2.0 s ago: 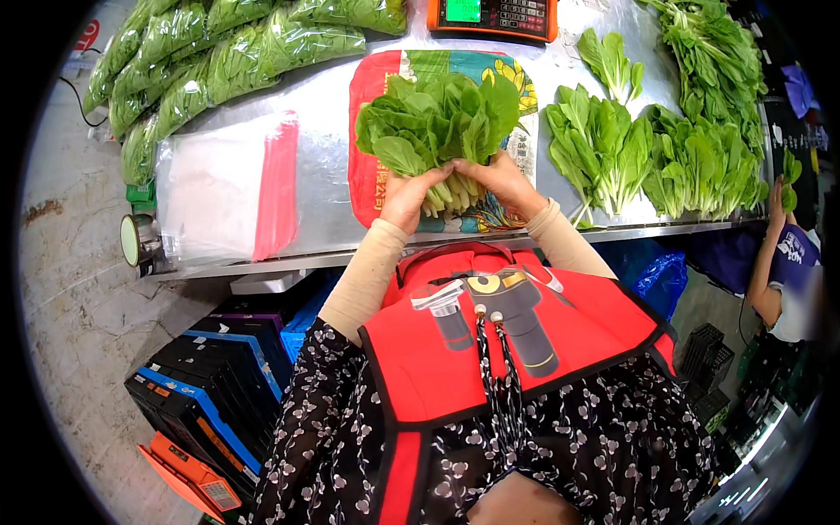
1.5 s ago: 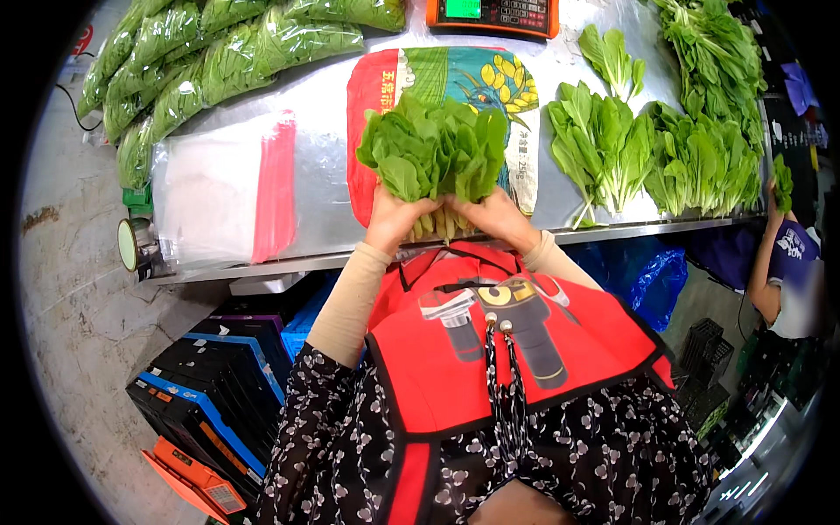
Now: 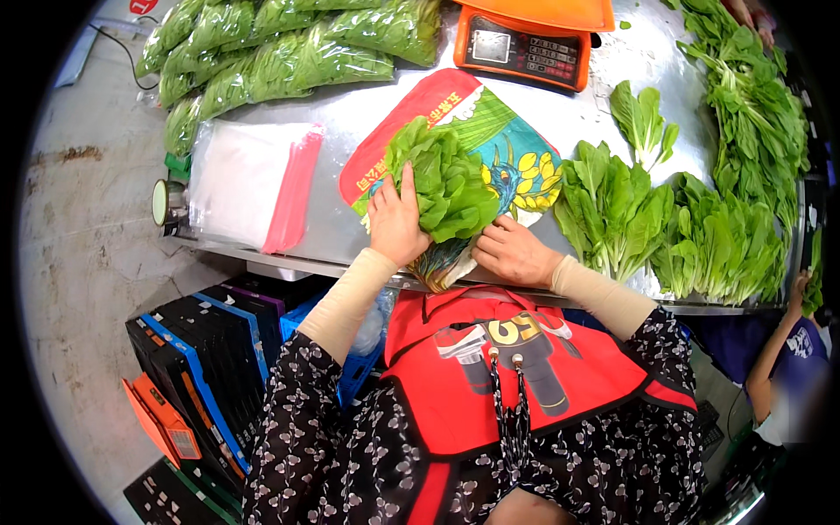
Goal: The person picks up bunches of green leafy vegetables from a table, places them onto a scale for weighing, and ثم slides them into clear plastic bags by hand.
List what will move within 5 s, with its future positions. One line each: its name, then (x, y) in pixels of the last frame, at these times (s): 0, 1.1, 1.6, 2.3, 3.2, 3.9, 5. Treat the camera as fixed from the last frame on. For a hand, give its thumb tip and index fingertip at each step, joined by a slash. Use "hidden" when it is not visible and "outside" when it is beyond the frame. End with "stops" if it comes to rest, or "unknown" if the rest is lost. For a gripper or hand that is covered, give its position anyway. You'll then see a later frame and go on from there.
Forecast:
bunch of leafy greens: (442, 181) (422, 149) (438, 161) (426, 183) (392, 166) (308, 195) (377, 148)
colorful printed sack sheet: (479, 157) (440, 166) (449, 148) (437, 176) (406, 173) (316, 203) (389, 162)
clear plastic bag: (249, 184) (249, 184) (249, 184) (249, 184) (246, 184) (222, 187) (363, 156)
left hand: (423, 229)/(403, 164) (399, 163)/(405, 157) (402, 179)/(400, 142) (412, 214)/(404, 166) (284, 202)/(277, 188) (259, 173)/(256, 172) (465, 216)/(476, 194)
right hand: (490, 262)/(484, 254) (424, 180)/(417, 169) (416, 152)/(415, 147) (417, 165)/(421, 159) (429, 199)/(394, 149) (359, 231)/(329, 168) (395, 175)/(401, 120)

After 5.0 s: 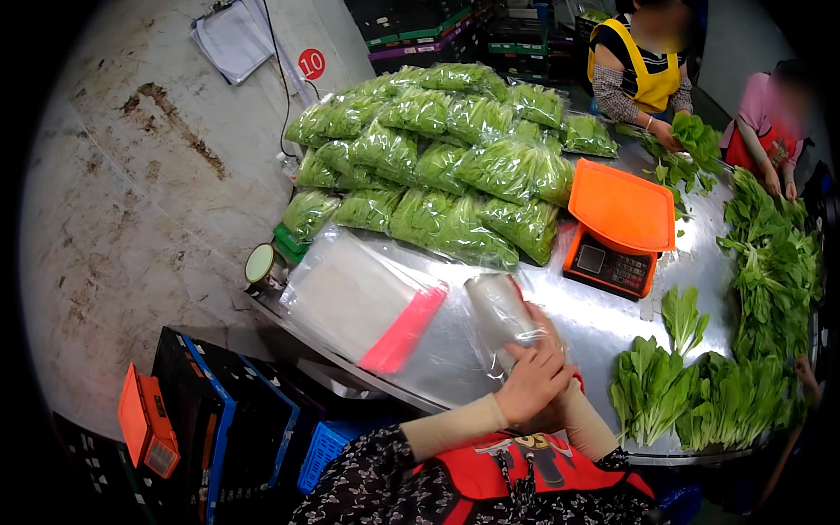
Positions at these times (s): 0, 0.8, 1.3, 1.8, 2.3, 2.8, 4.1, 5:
bunch of leafy greens: (509, 322) (505, 295) (520, 300) (511, 300) (510, 211) (513, 369) (503, 393) (497, 402)
colorful printed sack sheet: (518, 335) (518, 308) (538, 283) (724, 188) (562, 345) (554, 359) stops
clear plastic bag: (505, 325) (502, 298) (498, 316) (514, 293) (512, 227) (511, 388) (499, 429) (491, 435)
left hand: (559, 382)/(571, 368) (528, 359)/(530, 356) (500, 310)/(509, 327) (505, 226)/(519, 237) (497, 255)/(516, 258) (486, 442)/(475, 432) (446, 472)/(441, 475) (440, 468)/(441, 471)
right hand: (513, 344)/(530, 306) (523, 290)/(518, 272) (564, 320)/(559, 298) unknown

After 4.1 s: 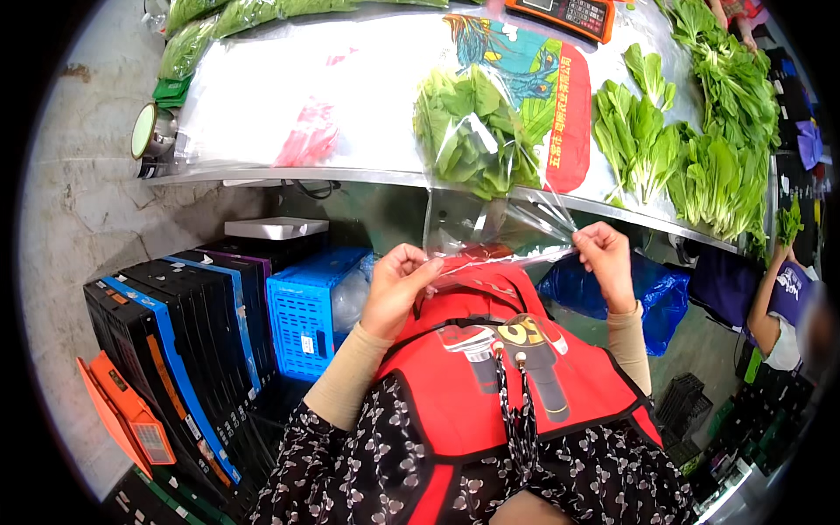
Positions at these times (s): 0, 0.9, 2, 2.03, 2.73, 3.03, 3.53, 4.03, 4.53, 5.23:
bunch of leafy greens: (472, 131) (472, 137) (489, 133) (489, 133) (470, 157) (459, 178) (453, 169) (434, 169) (450, 164) (441, 166)
clear plastic bag: (483, 177) (479, 184) (485, 166) (486, 163) (470, 157) (459, 178) (453, 169) (432, 174) (450, 164) (441, 166)
left hand: (433, 260)/(428, 268) (423, 257)/(426, 262) (394, 179)/(393, 179) (382, 166)/(382, 168) (380, 140)/(379, 152) (393, 182)/(391, 193) (392, 181)/(389, 186) (381, 198)/(390, 205) (441, 163)/(406, 142) (387, 129)/(385, 129)
right hand: (577, 235)/(577, 240) (462, 311)/(462, 301) (548, 181)/(548, 173) (551, 176)/(554, 170) (538, 123)/(543, 133) (524, 170)/(531, 178) (552, 150)/(560, 139) (444, 200)/(431, 156) (453, 166)/(448, 130) (459, 125)/(440, 124)

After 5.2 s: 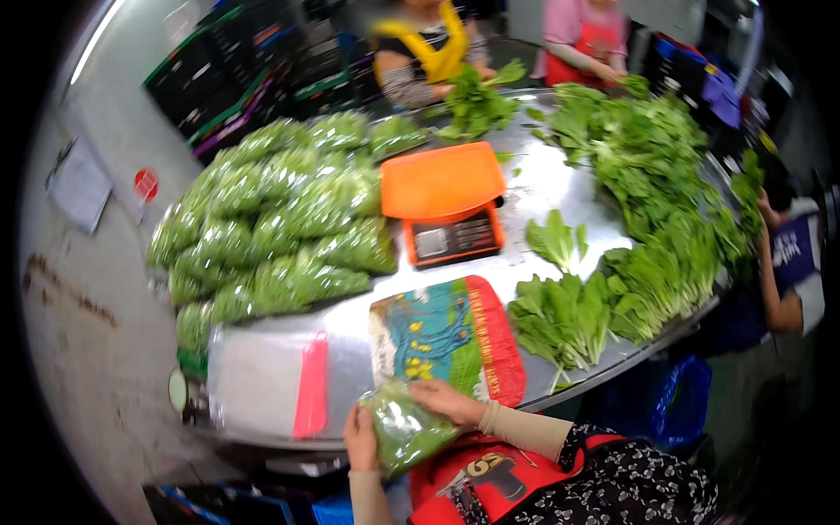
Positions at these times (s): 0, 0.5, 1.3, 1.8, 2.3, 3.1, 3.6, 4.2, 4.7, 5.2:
bunch of leafy greens: (407, 427) (385, 370) (404, 362) (291, 253) (291, 231) (292, 218) stops
clear plastic bag: (407, 427) (385, 370) (404, 362) (291, 253) (291, 231) (292, 218) stops
packed bag of greens: (325, 280) (325, 280) (325, 280) (325, 280) (325, 280) (325, 280) (328, 281) (350, 293) stops
packed bag of greens: (276, 286) (276, 286) (276, 286) (276, 286) (276, 286) (276, 286) (273, 286) (251, 282) stops
left hand: (363, 407)/(364, 401) (419, 344)/(436, 335) (370, 369)/(374, 357) (255, 261)/(263, 255) (263, 225)/(262, 238) (271, 300)/(256, 304) (282, 302)/(268, 309) (266, 302)/(250, 297) (299, 240)/(302, 229) (298, 254)/(299, 251)
right hand: (411, 392)/(401, 390) (410, 333)/(407, 304) (410, 327)/(409, 317) (302, 225)/(298, 220) (321, 247)/(314, 240) (390, 295)/(398, 281) (368, 292)/(371, 290) (394, 270)/(405, 262) (384, 258)/(398, 249) (385, 280)/(390, 263)

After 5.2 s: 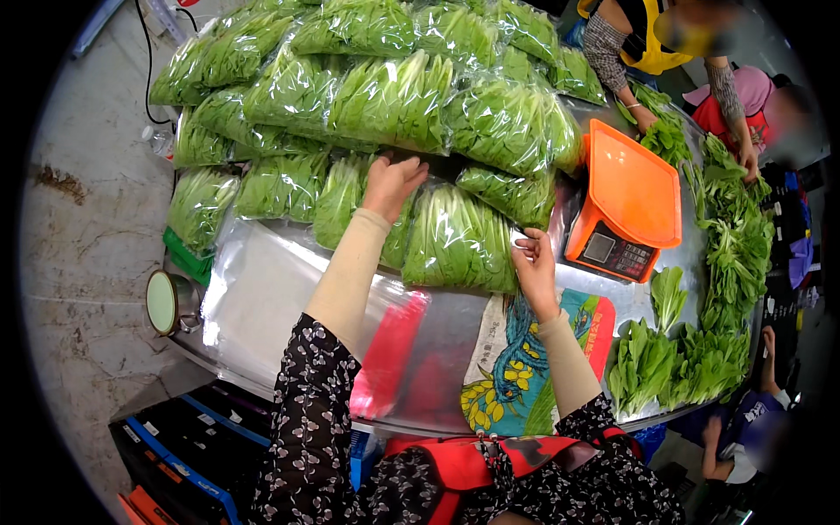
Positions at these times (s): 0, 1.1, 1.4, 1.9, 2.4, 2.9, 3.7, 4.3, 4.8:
packed bag of greens: (352, 206) (362, 208) (386, 224) stops
small sprig of leafy greens: (667, 298) (667, 298) (667, 298) (667, 298) (667, 298) (663, 290) (687, 331) (669, 374) hidden
left hand: (413, 161)/(408, 153) (406, 227)/(392, 194) (415, 230)/(403, 198) (474, 276)/(474, 245) (508, 346)/(517, 328) (648, 301)/(632, 293) (652, 339)/(653, 322) (655, 374)/(655, 364) (673, 383)/(672, 370)
right hand: (513, 249)/(525, 229) (469, 278)/(472, 238) (475, 294)/(487, 255) (522, 373)/(539, 346) (648, 340)/(645, 341) (645, 313)/(647, 310) (666, 354)/(674, 339) (668, 404)/(677, 394) (710, 376)/(714, 377)

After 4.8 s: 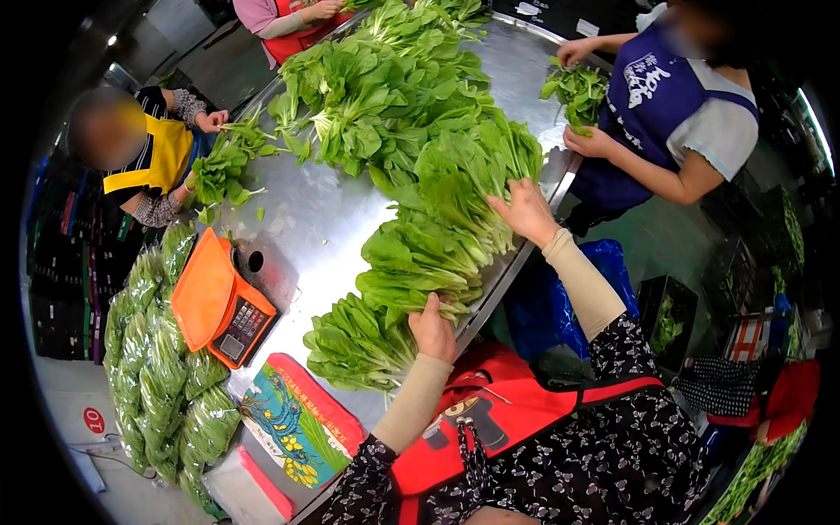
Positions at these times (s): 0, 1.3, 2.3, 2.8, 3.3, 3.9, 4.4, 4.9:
large bunch of leafy greens: (440, 236) (418, 252) (355, 289) (284, 355) (246, 368) (182, 283) (194, 292) (207, 282)
left hand: (433, 293)/(424, 279) (431, 267)/(429, 262) (371, 335)/(368, 291) (317, 407)/(296, 357) (274, 412)/(265, 384) (187, 310)/(193, 295) (195, 330)/(201, 328) (208, 312)/(207, 312)
right hand: (492, 200)/(510, 186) (471, 232)/(472, 214) (408, 330)/(402, 272) (335, 383)/(317, 320) (274, 404)/(269, 354) (196, 303)/(196, 269) (212, 297)/(211, 259) (219, 290)/(210, 255)

